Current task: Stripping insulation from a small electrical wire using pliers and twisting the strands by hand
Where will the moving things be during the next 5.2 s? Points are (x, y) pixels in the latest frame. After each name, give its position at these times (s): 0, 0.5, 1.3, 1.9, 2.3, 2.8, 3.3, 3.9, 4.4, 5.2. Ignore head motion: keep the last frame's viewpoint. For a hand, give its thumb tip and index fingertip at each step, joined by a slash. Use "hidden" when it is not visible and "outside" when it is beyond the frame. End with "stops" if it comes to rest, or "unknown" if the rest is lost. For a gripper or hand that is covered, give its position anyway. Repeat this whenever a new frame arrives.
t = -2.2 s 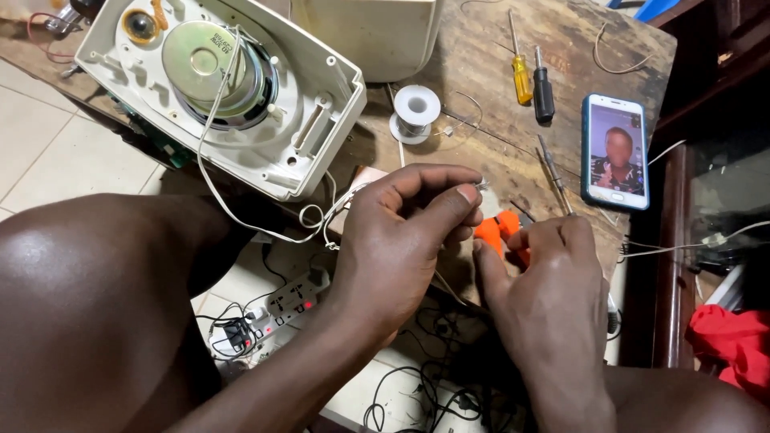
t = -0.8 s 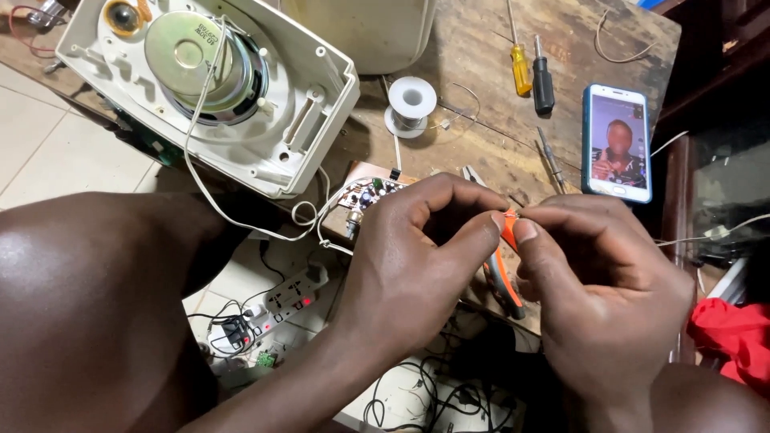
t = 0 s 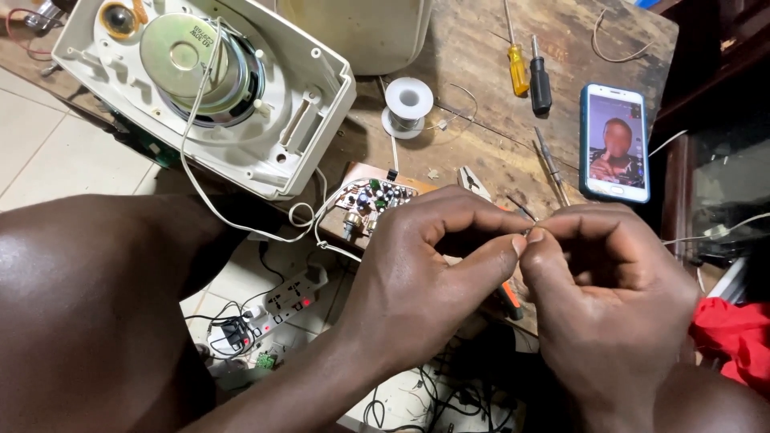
small black component with metal leads: (528, 230) (527, 213) (527, 218) (527, 222) (519, 215) (524, 214) (523, 229) (520, 250) hidden hidden
left hand: (519, 238)/(530, 236) (520, 228)/(527, 216) (521, 231)/(528, 221) (516, 221)/(523, 214) (512, 221)/(517, 218) (516, 225)/(521, 218) (513, 224)/(526, 225) (510, 242)/(526, 242) (527, 263)/(558, 230) (524, 259)/(545, 248)
right hand: (537, 232)/(544, 235) (540, 214)/(546, 213) (539, 223)/(548, 215) (535, 240)/(548, 222) (528, 213)/(535, 219) (536, 218)/(542, 214) (539, 227)/(534, 223) (523, 255)/(526, 263) (543, 253)/(540, 251) (543, 249)/(543, 249)

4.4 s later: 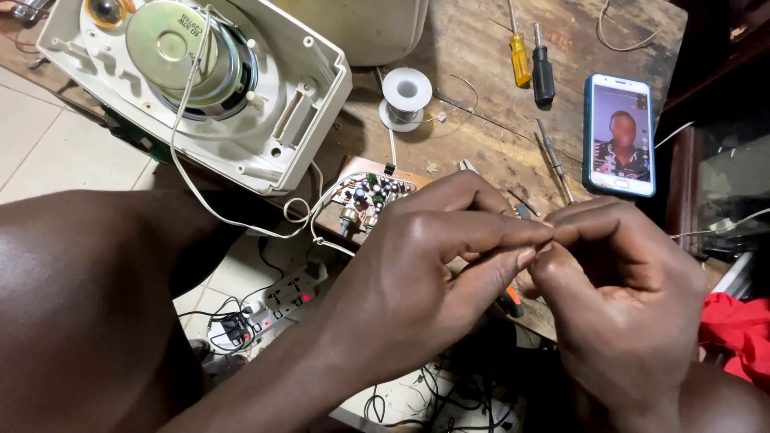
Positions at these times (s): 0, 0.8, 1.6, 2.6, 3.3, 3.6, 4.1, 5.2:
small black component with metal leads: hidden hidden hidden (505, 221) (521, 237) (531, 239) (533, 236) (522, 222)
left hand: (527, 259)/(560, 224) (524, 255)/(546, 243) (526, 253)/(546, 244) (499, 210)/(478, 206) (517, 232)/(501, 221) (535, 248)/(528, 234) (520, 227)/(518, 214) (513, 226)/(507, 219)
right hand: (544, 248)/(541, 246) (544, 244)/(544, 244) (542, 248)/(541, 242) (521, 234)/(517, 232) (531, 244)/(532, 246) (537, 239)/(544, 243) (556, 252)/(552, 253) (532, 232)/(535, 229)

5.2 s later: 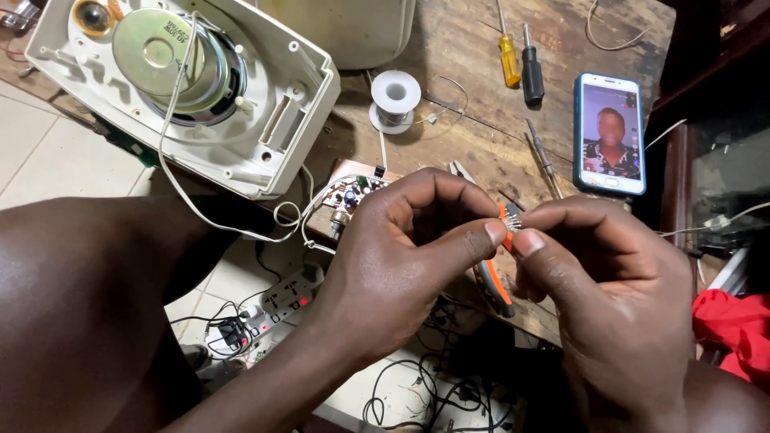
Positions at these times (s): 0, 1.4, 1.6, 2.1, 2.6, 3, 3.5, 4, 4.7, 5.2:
small black component with metal leads: (510, 223) (492, 230) (491, 232) (491, 235) (492, 234) (492, 234) (492, 235) (487, 227) stops
left hand: (500, 227)/(495, 220) (492, 212)/(481, 211) (487, 214)/(480, 213) (489, 216)/(486, 210) (492, 215)/(482, 212) (492, 214)/(480, 212) (493, 218)/(484, 209) (487, 208)/(477, 202) (494, 212)/(482, 208) (493, 213)/(485, 208)
right hand: (520, 233)/(524, 230) (499, 232)/(498, 226) (502, 234)/(498, 233) (501, 235)/(496, 235) (497, 236)/(494, 232) (496, 232)/(496, 232) (499, 236)/(498, 235) (492, 239)/(495, 225) (496, 235)/(505, 225) (500, 235)/(508, 226)

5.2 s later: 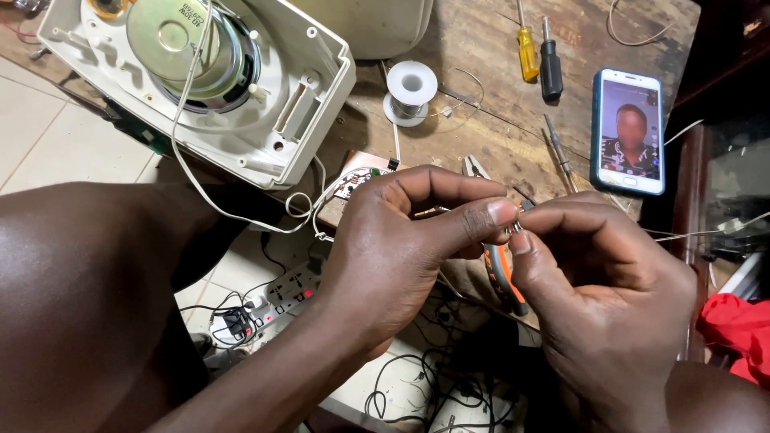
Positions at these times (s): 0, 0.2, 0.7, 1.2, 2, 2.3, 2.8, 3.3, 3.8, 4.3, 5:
small black component with metal leads: (511, 225) (512, 221) (517, 197) (525, 208) (519, 223) (515, 225) (519, 211) (523, 224) (525, 222) (531, 235) (536, 242)
left hand: (514, 209)/(504, 204) (510, 204)/(499, 178) (502, 203)/(494, 191) (516, 218)/(522, 205) (510, 228)/(515, 223) (505, 229)/(514, 224) (511, 215)/(513, 210) (517, 226)/(524, 216) (512, 219)/(526, 212) (520, 229)/(532, 222) (521, 236)/(537, 227)
right hand: (517, 232)/(526, 223) (516, 229)/(526, 220) (530, 214)/(540, 212) (535, 216)/(548, 213) (517, 231)/(530, 231) (514, 232)/(529, 232) (536, 220)/(536, 217) (539, 226)/(534, 226) (548, 226)/(538, 217) (550, 228)/(537, 236) (559, 232)/(541, 239)

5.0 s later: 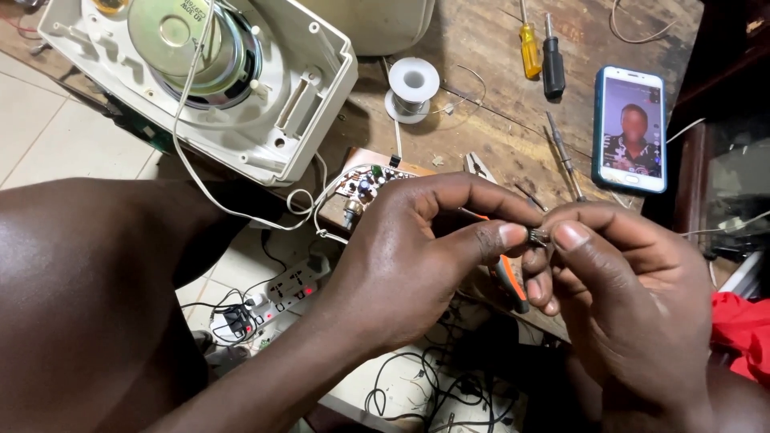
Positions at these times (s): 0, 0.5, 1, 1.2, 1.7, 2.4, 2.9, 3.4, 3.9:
orange-handled pliers: (509, 215) (509, 215) (509, 215) (509, 215) (506, 213) (499, 257) (473, 273) (482, 274) (466, 270)
small black component with metal leads: (538, 237) (536, 240) (533, 222) (479, 171) (473, 163) (446, 141) (455, 152) (455, 153) (448, 140)
left hand: (523, 231)/(539, 222) (520, 232)/(539, 227) (513, 219)/(528, 211) (463, 181)/(475, 167) (458, 165)/(469, 153) (431, 127)/(422, 108) (444, 136)/(443, 70) (447, 132)/(460, 89) (436, 121)/(454, 86)
right hand: (561, 228)/(542, 234) (554, 226)/(541, 239) (567, 218)/(546, 225) (523, 234)/(526, 237) (493, 244)/(519, 237) (497, 285)/(441, 298) (490, 293)/(434, 345) (495, 286)/(455, 361) (475, 287)/(451, 362)

